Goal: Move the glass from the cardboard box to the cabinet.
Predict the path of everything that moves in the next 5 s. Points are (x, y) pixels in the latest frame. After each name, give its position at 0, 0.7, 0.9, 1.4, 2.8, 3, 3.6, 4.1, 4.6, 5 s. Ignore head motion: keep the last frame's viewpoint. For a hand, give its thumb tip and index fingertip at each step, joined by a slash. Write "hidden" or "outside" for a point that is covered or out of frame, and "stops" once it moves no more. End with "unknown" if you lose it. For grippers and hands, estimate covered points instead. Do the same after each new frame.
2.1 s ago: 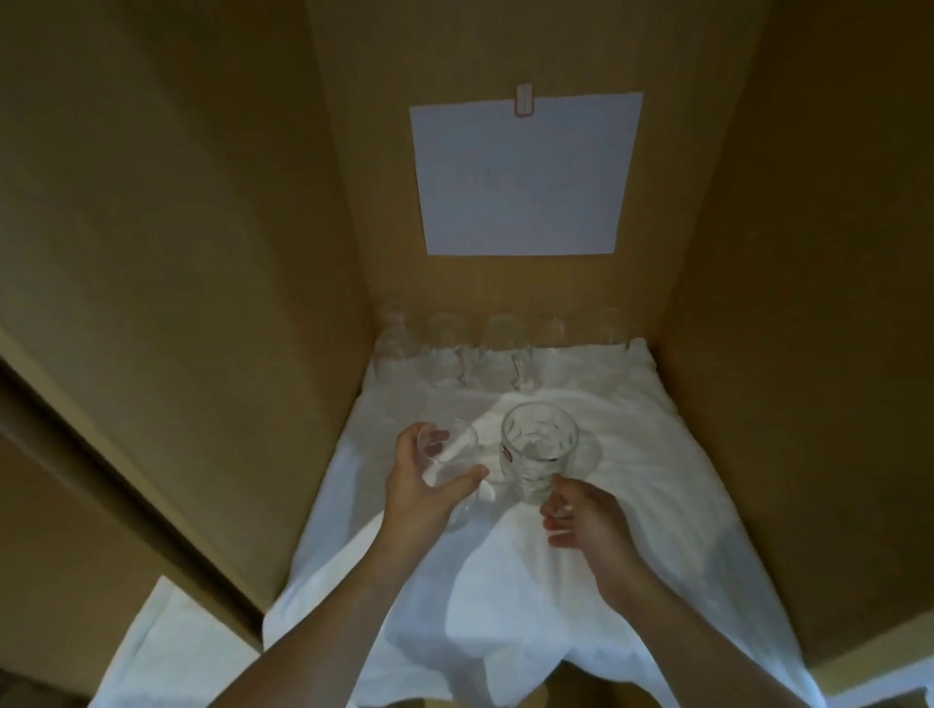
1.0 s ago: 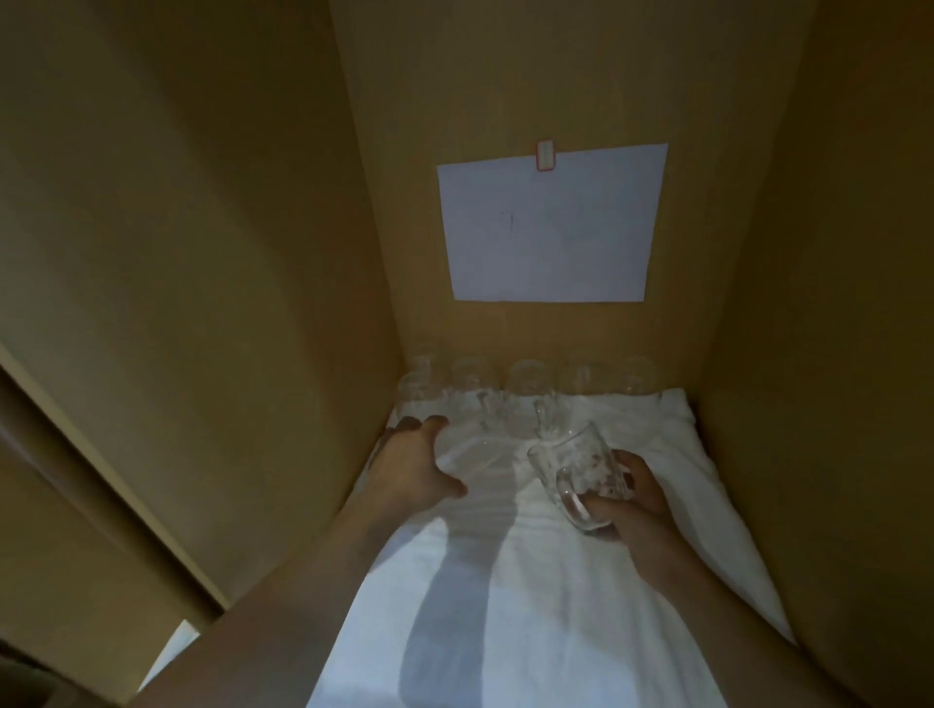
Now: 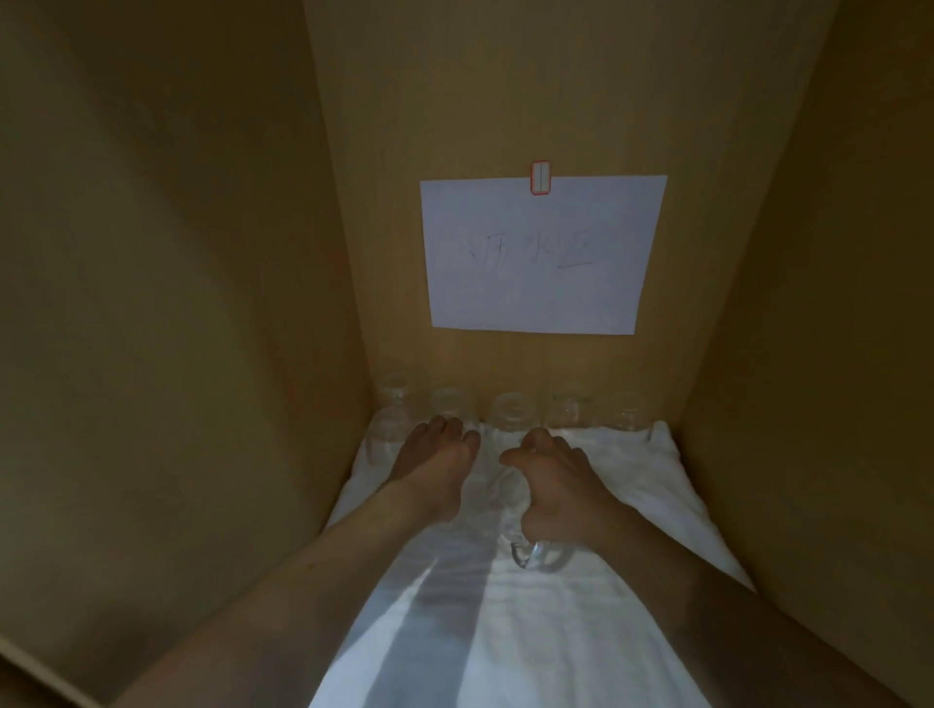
tall clear glass: (452, 470) (441, 470) (440, 467) (443, 462) (444, 452) (444, 452) (444, 452) (444, 452) hidden hidden
dimpled glass mug: (522, 508) (498, 495) (497, 494) (500, 490) (510, 492) (510, 492) (510, 492) hidden hidden hidden
left hand: (440, 495)/(463, 451) (450, 484)/(461, 425) (458, 477)/(463, 410) (471, 475)/(460, 403) outside/(349, 642) outside outside outside outside outside/(20, 672)
right hand: (531, 522)/(501, 455) (502, 497)/(478, 453) (504, 497)/(472, 442) (499, 498)/(499, 422) outside/(437, 614) outside/(380, 701) outside outside outside outside/(118, 689)

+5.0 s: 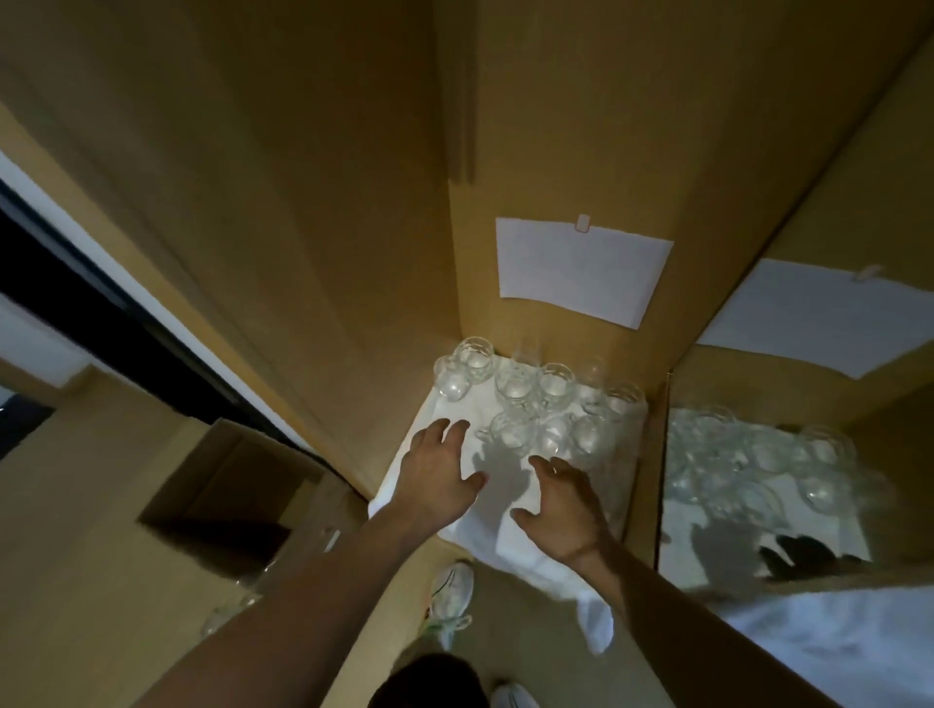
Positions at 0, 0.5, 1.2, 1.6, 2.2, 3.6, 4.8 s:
dimpled glass mug: (512, 429) (512, 429) (512, 429) (512, 429) (500, 423) (471, 71) (463, 548)
tall clear glass: (553, 435) (553, 435) (553, 435) (553, 435) (551, 431) (710, 149) outside
left hand: (486, 470)/(462, 418) (490, 423)/(478, 386) (494, 446)/(489, 405) (507, 461)/(512, 405) (498, 454)/(498, 399) (560, 117)/outside unknown
right hand: (512, 504)/(532, 453) (509, 457)/(542, 433) (535, 446)/(572, 418) (543, 445)/(572, 417) (535, 439)/(563, 417) (672, 56)/outside unknown

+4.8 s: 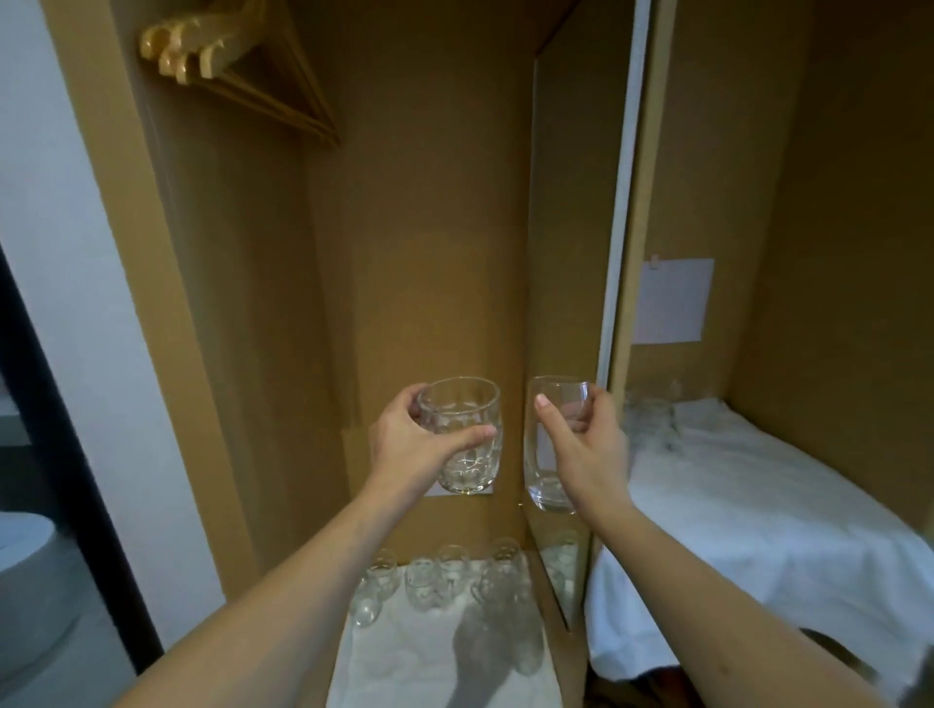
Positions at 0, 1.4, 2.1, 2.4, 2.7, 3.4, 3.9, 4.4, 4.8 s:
dimpled glass mug: (461, 432) (870, 512) (755, 467) (717, 459) (713, 452) (720, 448) (730, 444) (720, 437) (712, 439)
tall clear glass: (558, 442) outside (840, 485) (793, 468) (783, 462) (759, 469) (760, 436) (729, 407) (698, 404)
left hand: (498, 429)/(432, 381) outside/(794, 452) (796, 460)/(711, 432) (756, 454)/(680, 433) (749, 449)/(677, 433) (751, 463)/(690, 443) (761, 459)/(695, 440) (745, 456)/(696, 432) (740, 461)/(687, 433)
right hand: (540, 398)/(572, 387) outside (823, 446)/(836, 439) (772, 439)/(802, 432) (767, 440)/(795, 437) (756, 497)/(767, 466) (757, 458)/(768, 437) (716, 425)/(727, 392) (692, 420)/(695, 385)

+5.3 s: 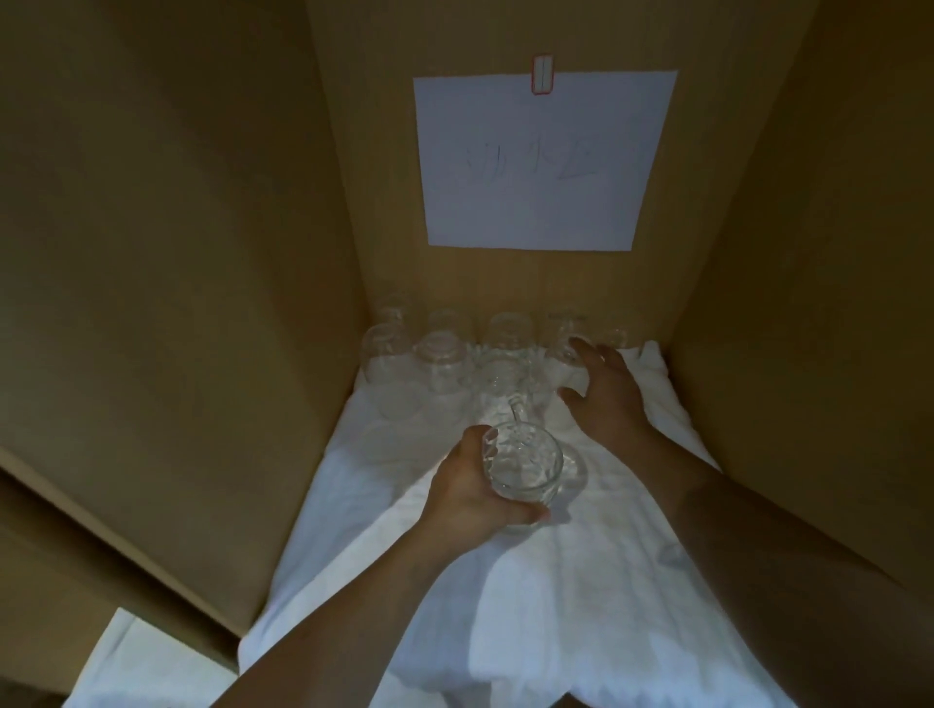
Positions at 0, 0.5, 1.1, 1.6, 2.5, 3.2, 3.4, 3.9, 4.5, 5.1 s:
dimpled glass mug: (521, 466) (522, 457) (630, 422) (653, 436) (628, 411) (635, 399) stops
left hand: (554, 516)/(504, 436) (561, 495)/(509, 430) (658, 447)/(590, 365) (562, 420)/(547, 369) (542, 399)/(534, 361) (548, 409)/(527, 362) (539, 438)/(513, 386) (483, 476)/(452, 418) (279, 646)/(264, 561) outside
right hand: (560, 387)/(574, 337) (577, 447)/(604, 402) (668, 424)/(634, 402) (619, 423)/(670, 382) (593, 402)/(642, 348) (585, 417)/(630, 356) (570, 433)/(606, 370) (516, 475)/(543, 402) (321, 626)/(373, 514) outside

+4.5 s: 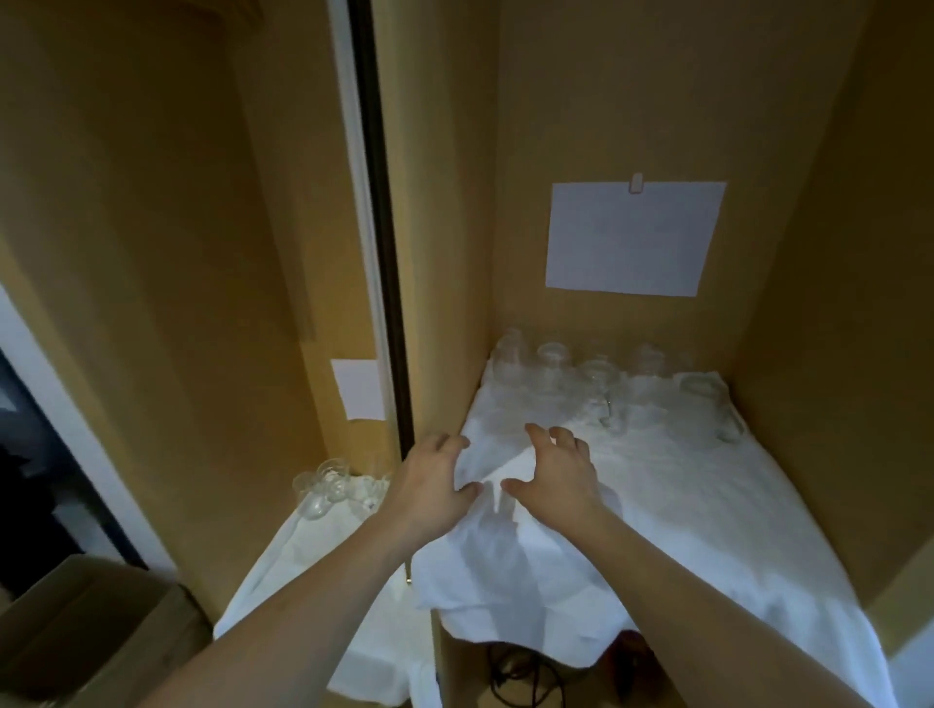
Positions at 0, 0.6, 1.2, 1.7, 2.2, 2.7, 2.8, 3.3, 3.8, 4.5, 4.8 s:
dimpled glass mug: hidden hidden hidden hidden (418, 511) (418, 511) (418, 511) (418, 511) (418, 511) (400, 516) (382, 506)
left hand: (481, 480)/(467, 439) (302, 554)/(293, 506) (232, 526)/(219, 493) (253, 484)/(240, 458) (296, 483)/(293, 459) (343, 499)/(349, 478) (351, 504)/(358, 483) (384, 536)/(390, 510) (413, 551)/(409, 510) (404, 541)/(402, 509) (386, 533)/(381, 500)
right hand: (501, 478)/(529, 425) (330, 575)/(366, 513) (258, 531)/(293, 478) (284, 495)/(314, 461) (320, 505)/(353, 484) (362, 531)/(400, 523) (368, 538)/(407, 534) (390, 561)/(438, 558) (396, 569)/(448, 568) (394, 572)/(441, 574) (383, 560)/(432, 560)

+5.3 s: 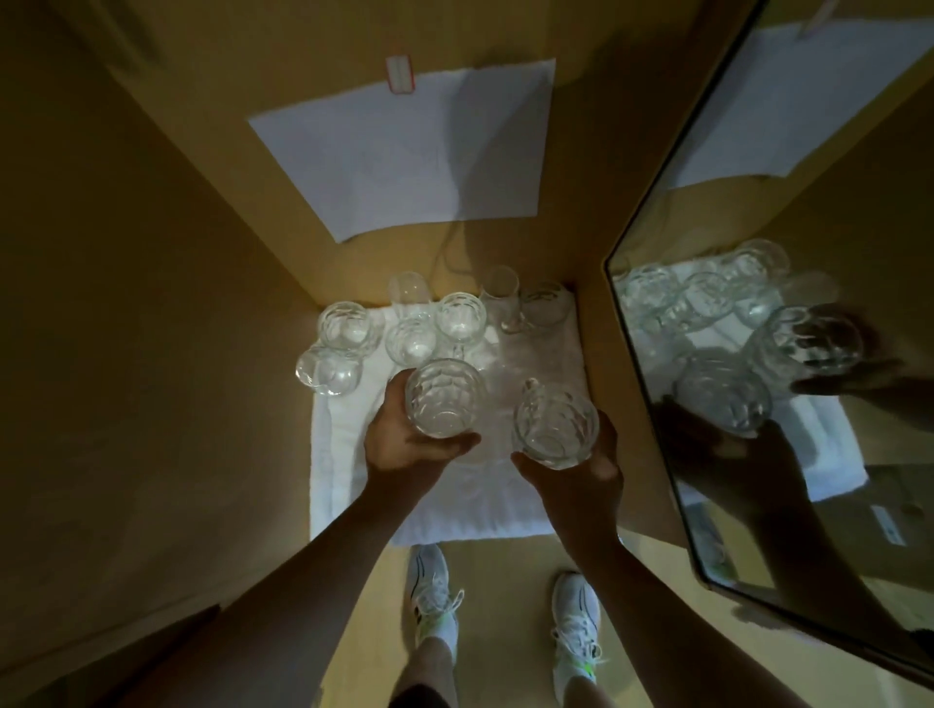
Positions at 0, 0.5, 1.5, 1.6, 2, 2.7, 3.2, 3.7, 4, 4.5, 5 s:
dimpled glass mug: (445, 399) (378, 339) hidden hidden hidden hidden hidden hidden hidden outside outside
dimpled glass mug: (555, 425) (551, 340) hidden hidden hidden hidden hidden hidden hidden outside outside
left hand: (482, 439)/(427, 374) (452, 391)/(343, 303) unknown
right hand: (513, 463)/(585, 414) (490, 399)/(569, 316) unknown

